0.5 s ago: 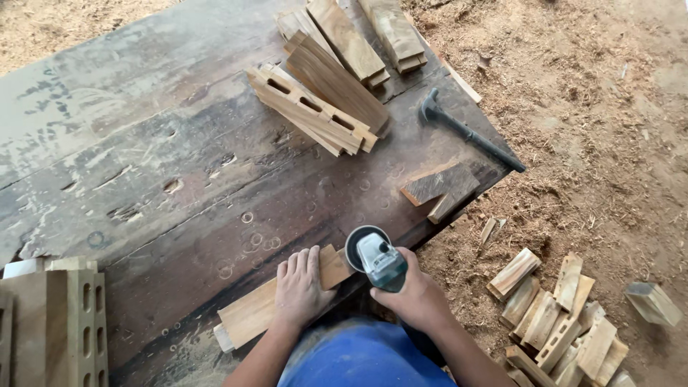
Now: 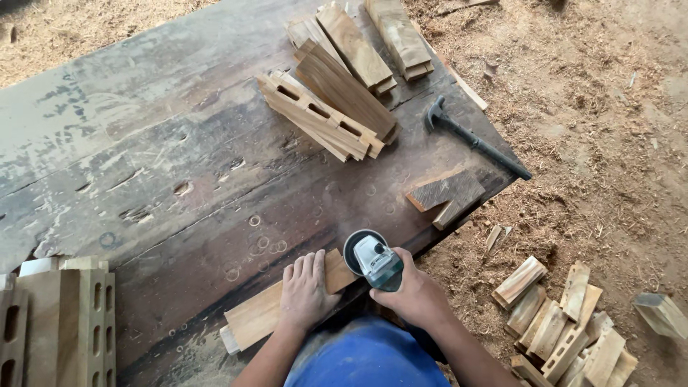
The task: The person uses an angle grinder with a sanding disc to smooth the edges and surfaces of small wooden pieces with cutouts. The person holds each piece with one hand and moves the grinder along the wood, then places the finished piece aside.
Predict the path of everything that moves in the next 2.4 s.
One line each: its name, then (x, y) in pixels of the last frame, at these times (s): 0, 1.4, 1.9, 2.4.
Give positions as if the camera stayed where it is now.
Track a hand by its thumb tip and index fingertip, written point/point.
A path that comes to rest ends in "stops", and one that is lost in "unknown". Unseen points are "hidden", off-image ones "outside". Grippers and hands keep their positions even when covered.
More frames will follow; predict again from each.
teal angle grinder with sanding disc: (378, 264) (410, 302) (396, 284) (435, 308)
right hand: (372, 295)/(397, 247) (415, 286)/(391, 295) (399, 266)/(379, 278) (447, 309)/(420, 307)

